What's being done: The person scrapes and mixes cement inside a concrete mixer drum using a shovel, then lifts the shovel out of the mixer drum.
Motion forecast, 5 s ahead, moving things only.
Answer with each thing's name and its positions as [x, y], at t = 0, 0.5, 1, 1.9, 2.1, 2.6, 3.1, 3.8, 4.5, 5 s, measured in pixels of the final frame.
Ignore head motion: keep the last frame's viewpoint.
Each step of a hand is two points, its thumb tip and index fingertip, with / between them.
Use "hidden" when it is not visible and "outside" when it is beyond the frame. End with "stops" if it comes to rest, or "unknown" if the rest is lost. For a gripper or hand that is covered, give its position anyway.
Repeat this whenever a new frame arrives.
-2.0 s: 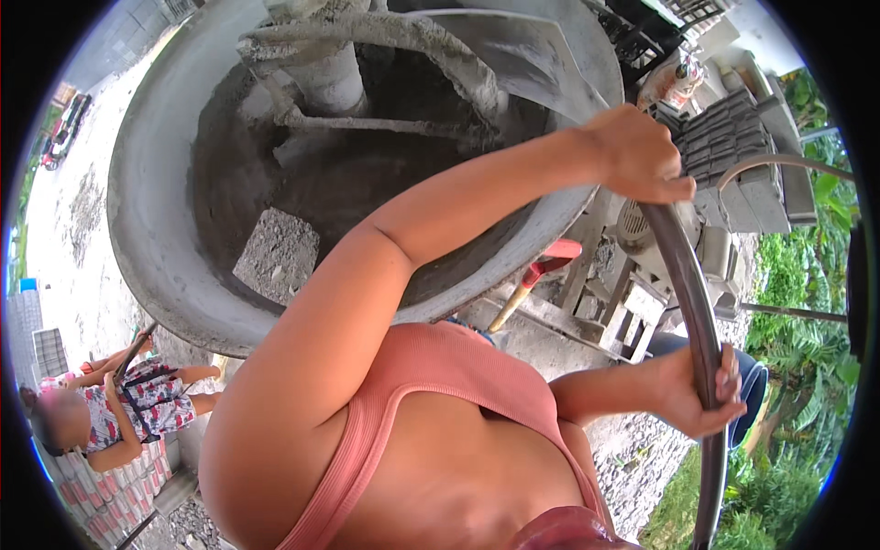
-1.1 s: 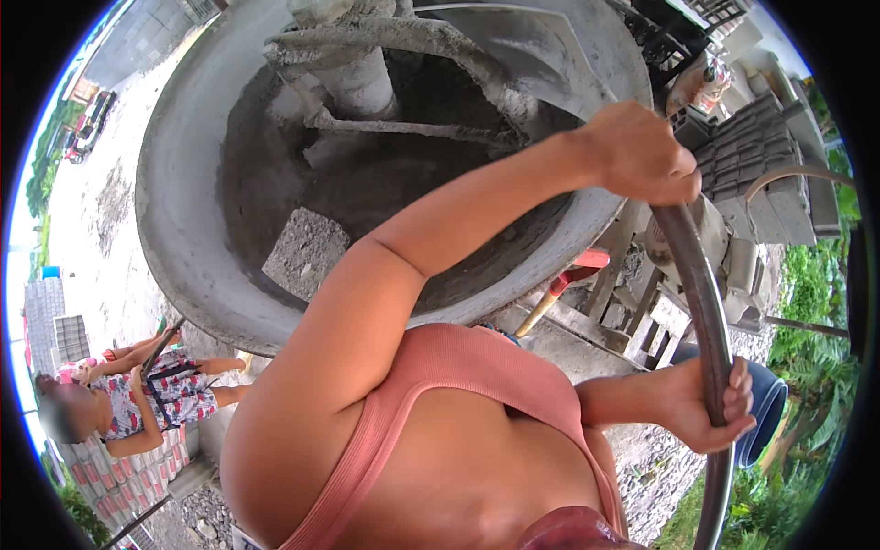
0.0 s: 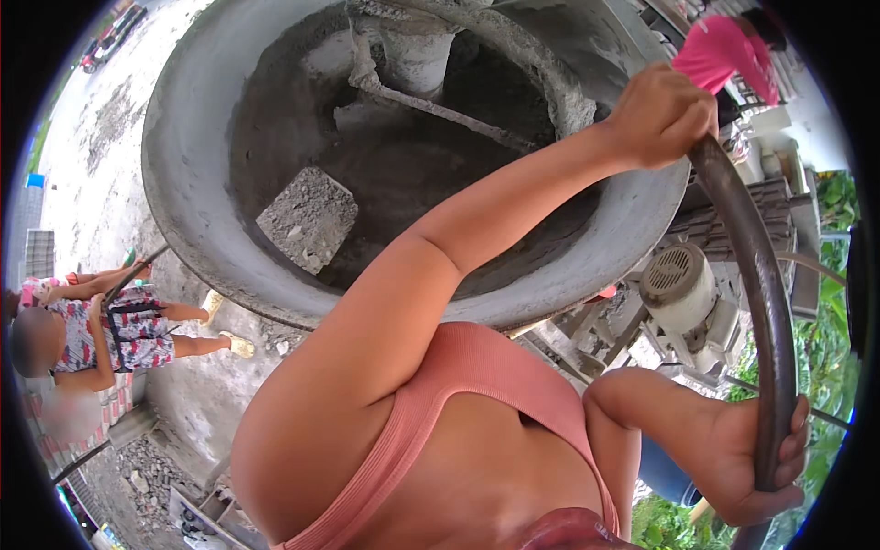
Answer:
metal shovel with dark steel shaft: [718, 172] [784, 230] [811, 206] [685, 253] [712, 300] [637, 302] [663, 313] [602, 252] [586, 282] [558, 214]
left hand: [730, 144]/[712, 151] [776, 157]/[760, 162] [791, 129]/[771, 134] [700, 222]/[679, 215] [730, 279]/[706, 251] [639, 268]/[621, 262] [655, 280]/[646, 284] [611, 223]/[582, 240] [586, 256]/[562, 251] [559, 185]/[549, 193]

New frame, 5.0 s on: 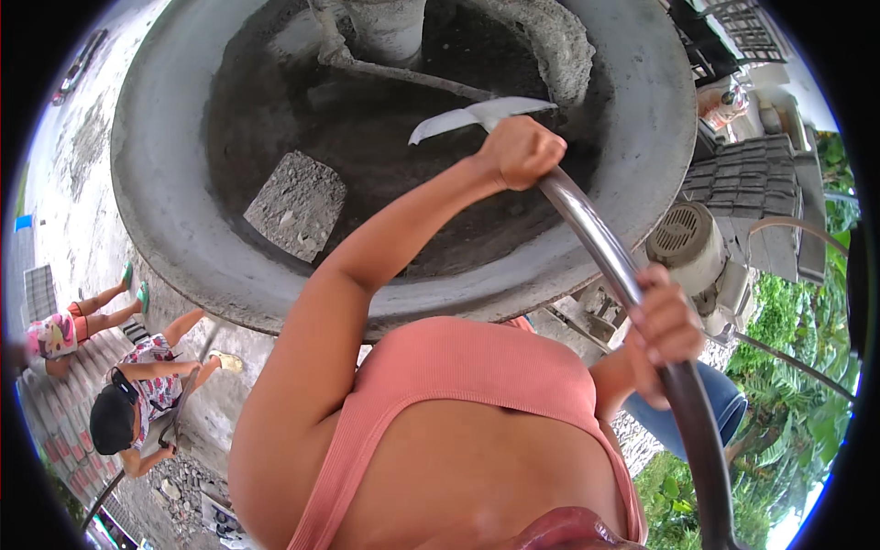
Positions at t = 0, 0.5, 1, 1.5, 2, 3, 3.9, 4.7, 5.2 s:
metal shovel with dark steel shaft: [567, 197] [581, 226] [541, 293] [479, 321] [480, 321] outside [586, 546] [694, 451] [727, 423]
left hand: [565, 157]/[553, 164] [574, 187]/[561, 193] [515, 241]/[494, 244] [455, 266]/[438, 269] [469, 262]/[433, 266] outside [590, 538]/[589, 528] [658, 417]/[656, 412] [720, 397]/[719, 397]
right hand: [640, 385]/[654, 361] [632, 380]/[648, 357] [632, 410]/[636, 389] [575, 452]/[581, 428] [575, 444]/[581, 415] outside outside [701, 520]/[704, 507] [728, 488]/[727, 479]

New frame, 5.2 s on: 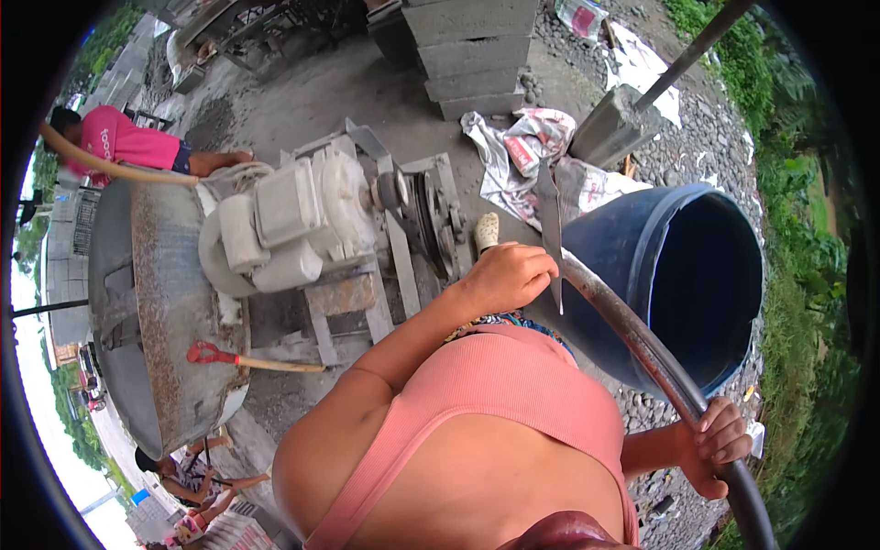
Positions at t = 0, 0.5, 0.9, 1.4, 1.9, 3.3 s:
metal shovel with dark steel shaft: [612, 309] [579, 82] [502, 16] outside outside [253, 20]
left hand: [542, 271]/[547, 271] [487, 145]/[494, 145] [431, 121]/[438, 119] [389, 93]/[392, 86] [375, 16]/[377, 9] [246, 93]/[252, 99]
right hand: [716, 495]/[717, 455] [702, 124]/[691, 130] outside/[541, 9] outside outside outside

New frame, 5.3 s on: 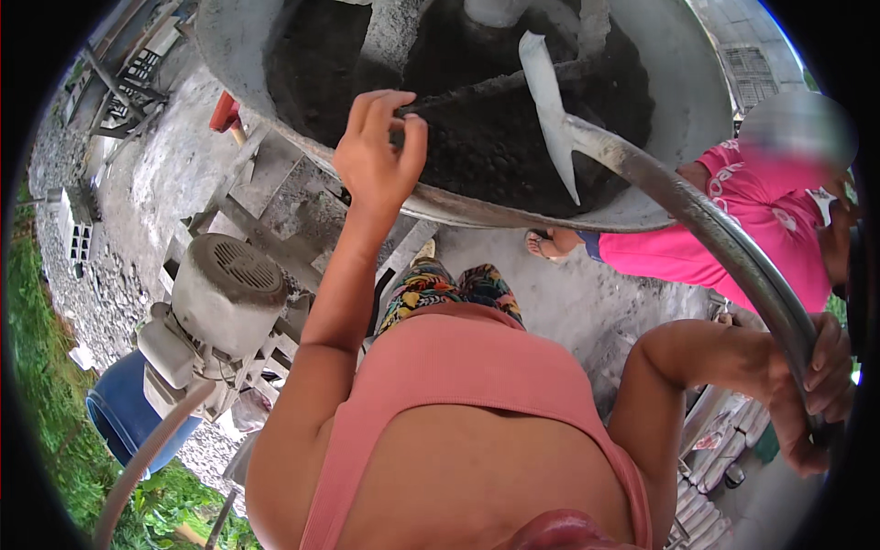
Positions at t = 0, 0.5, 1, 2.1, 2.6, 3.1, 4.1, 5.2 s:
metal shovel with dark steel shaft: [653, 176] [635, 105] [616, 244] [618, 220] [565, 89] [588, 109] [630, 77] [603, 117]
left hand: [409, 114]/[410, 97] [405, 114]/[406, 94] [385, 125]/[405, 114] [385, 133]/[405, 130] [325, 88]/[340, 87] [333, 93]/[345, 94] stops

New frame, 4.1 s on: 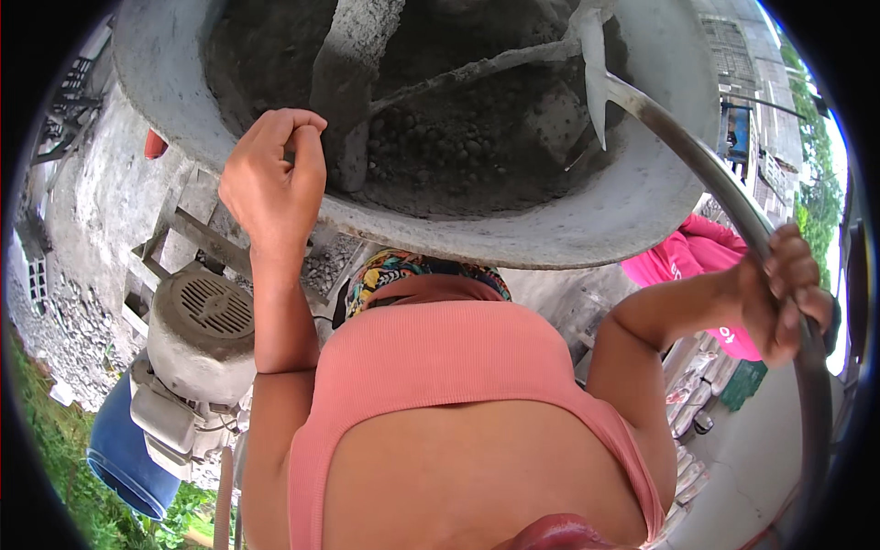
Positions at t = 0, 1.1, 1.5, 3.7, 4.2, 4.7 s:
metal shovel with dark steel shaft: [674, 135] [637, 179] [610, 175] [764, 68] [753, 51] [714, 25]
right hand: [788, 321]/[802, 298] [741, 293]/[753, 264] [791, 375]/[793, 351] unknown

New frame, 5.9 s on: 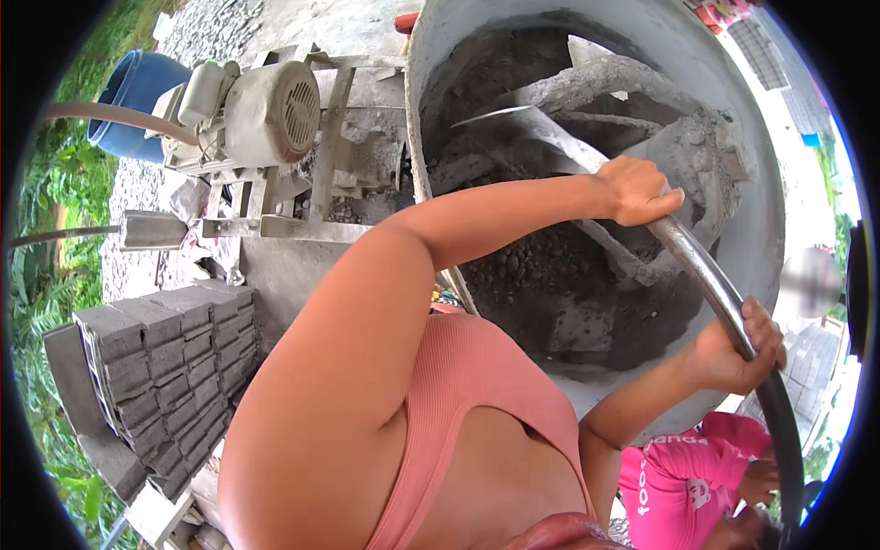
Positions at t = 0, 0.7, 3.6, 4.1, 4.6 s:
metal shovel with dark steel shaft: [674, 236] [684, 252] [706, 181] [705, 175] [680, 285]
left hand: [682, 203]/[649, 211] [712, 236]/[672, 232] [716, 131]/[701, 136] [688, 127]/[677, 134] [662, 235]/[629, 249]
right hand: [778, 356]/[772, 351] [793, 417]/[775, 413] [823, 324]/[817, 323] [816, 272]/[809, 272] [763, 410]/[768, 404]

